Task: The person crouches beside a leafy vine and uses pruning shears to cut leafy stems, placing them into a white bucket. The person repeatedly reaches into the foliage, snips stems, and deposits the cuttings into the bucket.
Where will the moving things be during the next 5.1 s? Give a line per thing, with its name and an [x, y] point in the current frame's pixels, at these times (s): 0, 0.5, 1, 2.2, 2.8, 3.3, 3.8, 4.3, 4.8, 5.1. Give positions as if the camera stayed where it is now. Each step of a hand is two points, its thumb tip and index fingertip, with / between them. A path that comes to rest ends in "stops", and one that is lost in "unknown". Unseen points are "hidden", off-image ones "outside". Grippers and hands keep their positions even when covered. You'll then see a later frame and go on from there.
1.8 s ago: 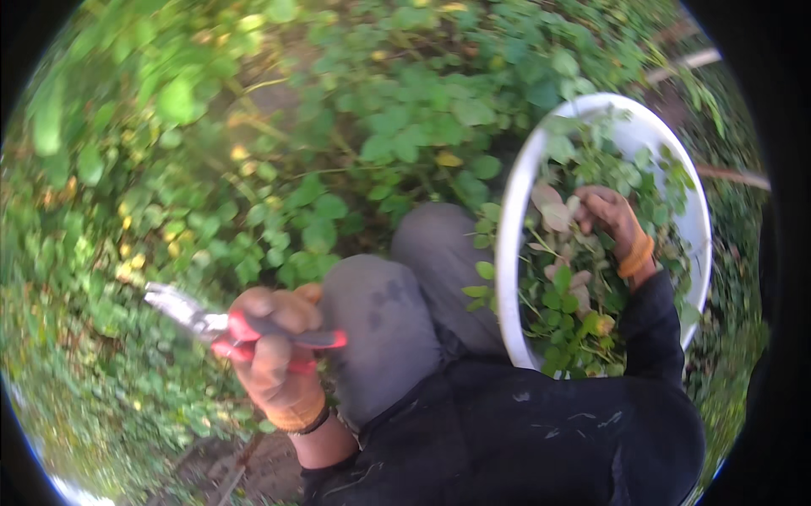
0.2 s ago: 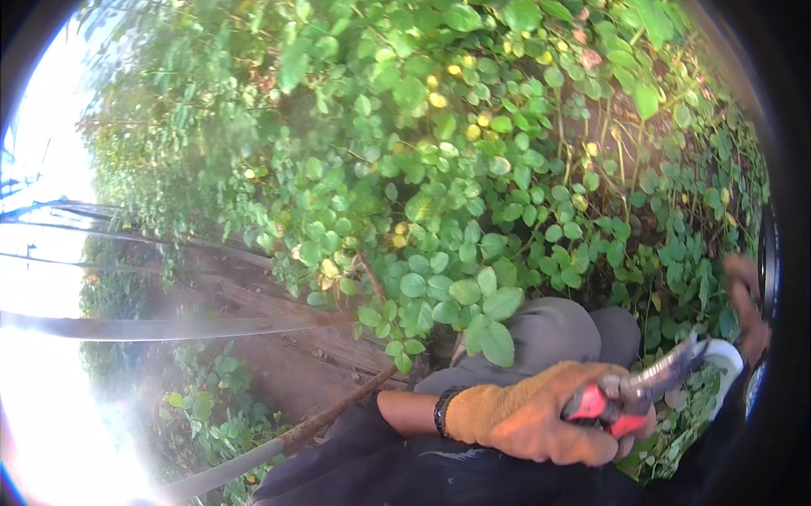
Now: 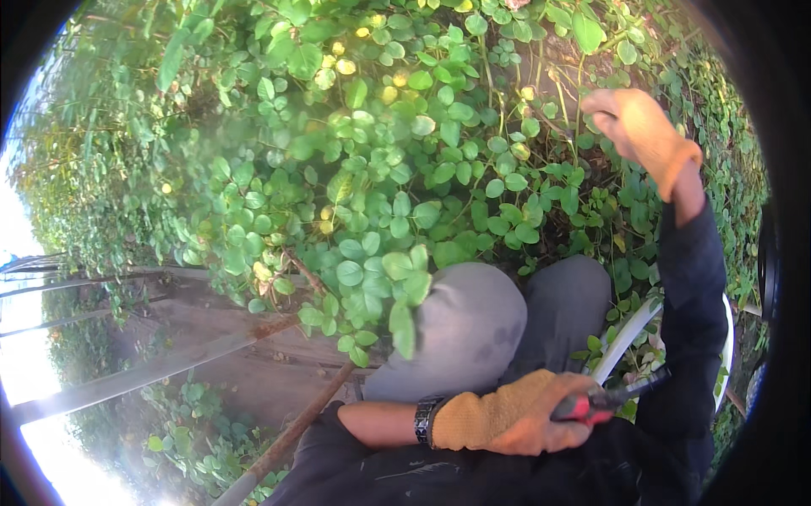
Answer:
red-handled pruning shears: [602, 401] [566, 378] [555, 386] [541, 377] [543, 381] [557, 385] [544, 377] [552, 378] [552, 379] [556, 369]
left hand: [577, 433]/[592, 409] [549, 404]/[566, 365] [544, 419]/[572, 391] [539, 409]/[561, 380] [541, 413]/[564, 379] [543, 405]/[563, 376] [532, 417]/[561, 378] [535, 415]/[556, 377] [535, 415]/[558, 375] [542, 404]/[555, 365]
right hand: [604, 117]/[599, 113] [548, 106]/[539, 90] [536, 117]/[540, 133] [544, 115]/[535, 95] [553, 164]/[544, 143] [554, 139]/[554, 104] [458, 78]/[450, 57] [524, 115]/[503, 96] [396, 148]/[385, 126] [397, 118]/[390, 111]

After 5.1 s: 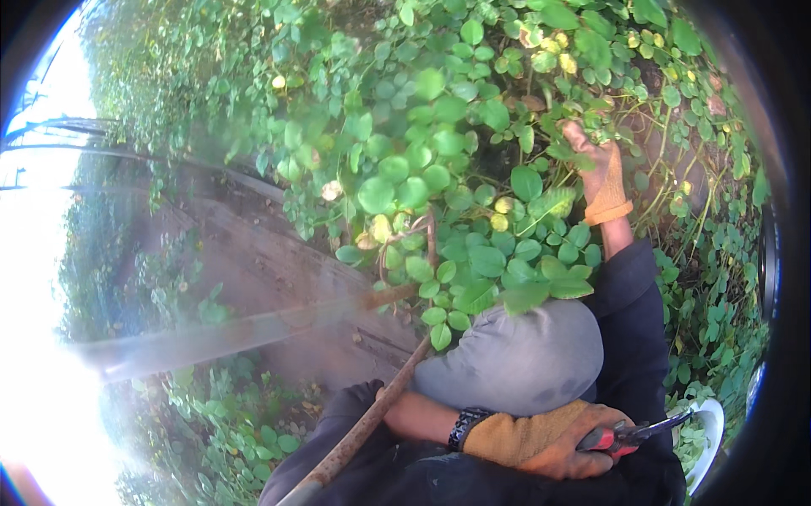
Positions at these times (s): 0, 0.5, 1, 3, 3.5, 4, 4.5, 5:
red-handled pruning shears: [626, 436] [629, 436] [624, 432] [586, 389] [585, 389] [580, 408] [588, 405] [586, 404]
small leafy sprig: [577, 149] [529, 258] [701, 177] hidden hidden hidden hidden hidden
left hand: [603, 462]/[626, 432] [595, 467]/[619, 429] [600, 468]/[623, 436] [575, 432]/[602, 411] [574, 431]/[605, 402] [565, 444]/[595, 419] [575, 449]/[603, 428] [577, 443]/[599, 429]
right hand: [575, 134]/[565, 122] [480, 317]/[477, 298] [591, 214]/[582, 170] [466, 94]/[450, 68] [455, 93]/[443, 86] [445, 96]/[433, 58] [503, 52]/[501, 34] [454, 26]/[455, 14]

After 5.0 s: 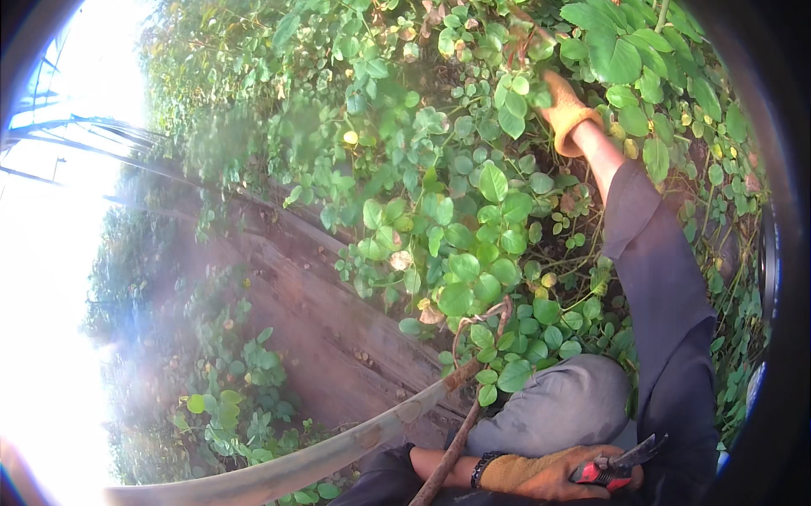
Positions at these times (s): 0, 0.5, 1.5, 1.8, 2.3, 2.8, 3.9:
long leafy stem cutting: hidden hidden hidden hidden [478, 102] [496, 121] [581, 185]
left hand: [604, 500]/[623, 488] [598, 502]/[629, 475] [596, 501]/[627, 472] [607, 499]/[635, 471] [603, 495]/[633, 467] [594, 499]/[627, 472] [596, 505]/[622, 489]
right hand: [521, 93]/[522, 80] [516, 103]/[515, 100] [538, 102]/[536, 97] [524, 90]/[519, 82] [529, 94]/[525, 96] [561, 121]/[560, 127] [626, 234]/[604, 206]

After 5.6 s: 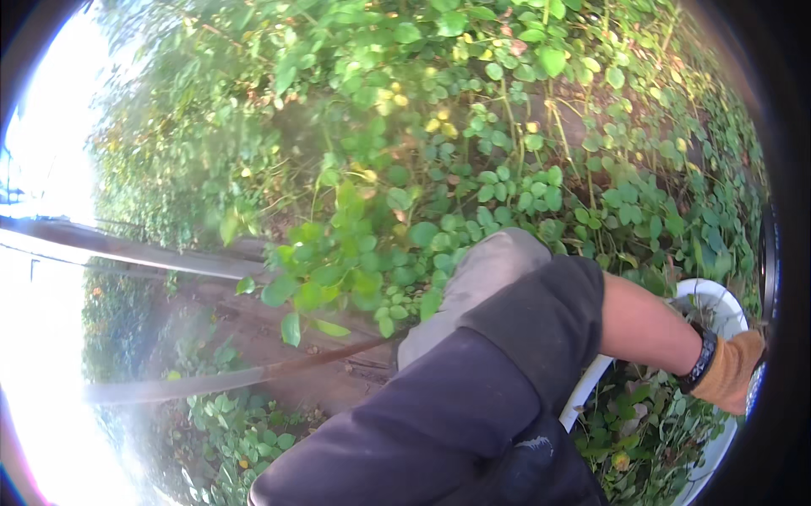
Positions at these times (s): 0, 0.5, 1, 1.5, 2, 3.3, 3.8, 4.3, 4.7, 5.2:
red-handled pruning shears: hidden [761, 271] [549, 96] [330, 158] [301, 174] [283, 183] [308, 189] [325, 189] [322, 192] [320, 193]
long leafy stem cutting: hidden hidden [685, 382] [688, 381] [686, 385] [690, 371] [692, 425] [677, 431] [682, 454] [685, 441]

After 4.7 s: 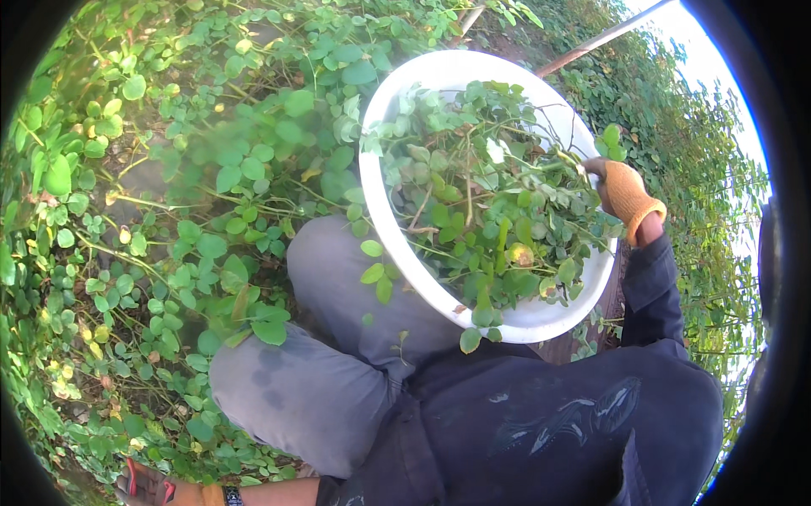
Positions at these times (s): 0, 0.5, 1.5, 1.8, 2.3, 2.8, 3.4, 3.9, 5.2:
red-handled pruning shears: [139, 486] [141, 484] [145, 499] [142, 505] [260, 436] outside outside outside [204, 416]
long leafy stem cutting: [551, 171] [540, 165] [499, 170] [509, 173] hidden hidden hidden hidden hidden
left hand: [122, 469]/[112, 482] [123, 483]/[116, 476] [127, 499]/[125, 484] [121, 492]/[116, 477] [273, 432]/[186, 419] [295, 504]/[264, 487] outside/[263, 486] [280, 497]/[244, 496] [217, 427]/[205, 425]
right hand: [601, 179]/[585, 166] [619, 193]/[608, 171] [518, 202]/[510, 190] [578, 124]/[562, 107] [147, 289]/[106, 283] [138, 415]/[139, 417] [288, 437]/[285, 436] [167, 429]/[151, 455] [167, 365]/[170, 368]

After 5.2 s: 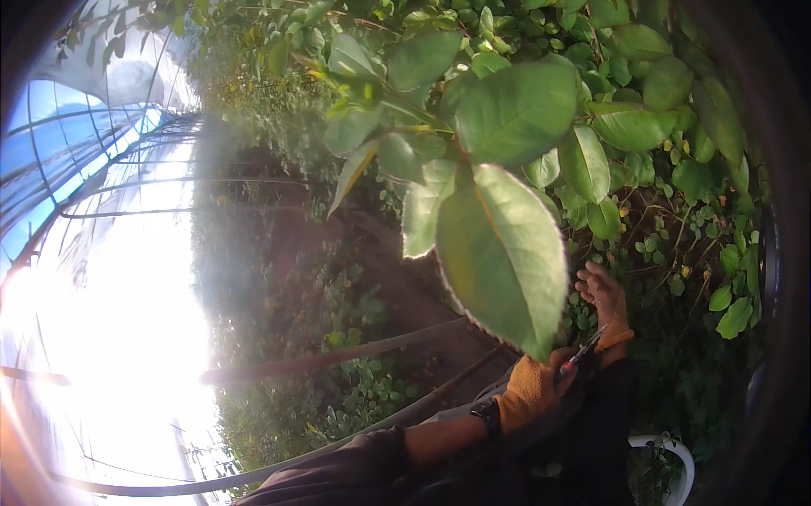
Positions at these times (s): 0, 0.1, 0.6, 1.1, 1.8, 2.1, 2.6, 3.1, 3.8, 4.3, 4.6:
red-handled pruning shears: [578, 355] [561, 375] [553, 431] [435, 465] [351, 446] [328, 453] [298, 332] [271, 284] [218, 293] [221, 234] hidden
left hand: [573, 368]/[572, 351] [565, 376]/[561, 364] [544, 444]/[544, 432] [437, 468]/[435, 460] [362, 456]/[366, 448] [335, 457]/[338, 447] [298, 339]/[307, 331] [273, 288]/[281, 280] [226, 284]/[227, 282] [233, 227]/[231, 226] [243, 206]/[241, 207]
right hand: [594, 276]/[588, 264] [611, 291]/[604, 276] [359, 468]/[359, 435] [352, 432]/[339, 425] [366, 417]/[370, 408] [305, 453]/[313, 443] [302, 478]/[300, 463] [332, 477]/[345, 463] [461, 279]/[468, 276] [500, 156]/[510, 140] [466, 112]/[474, 107]

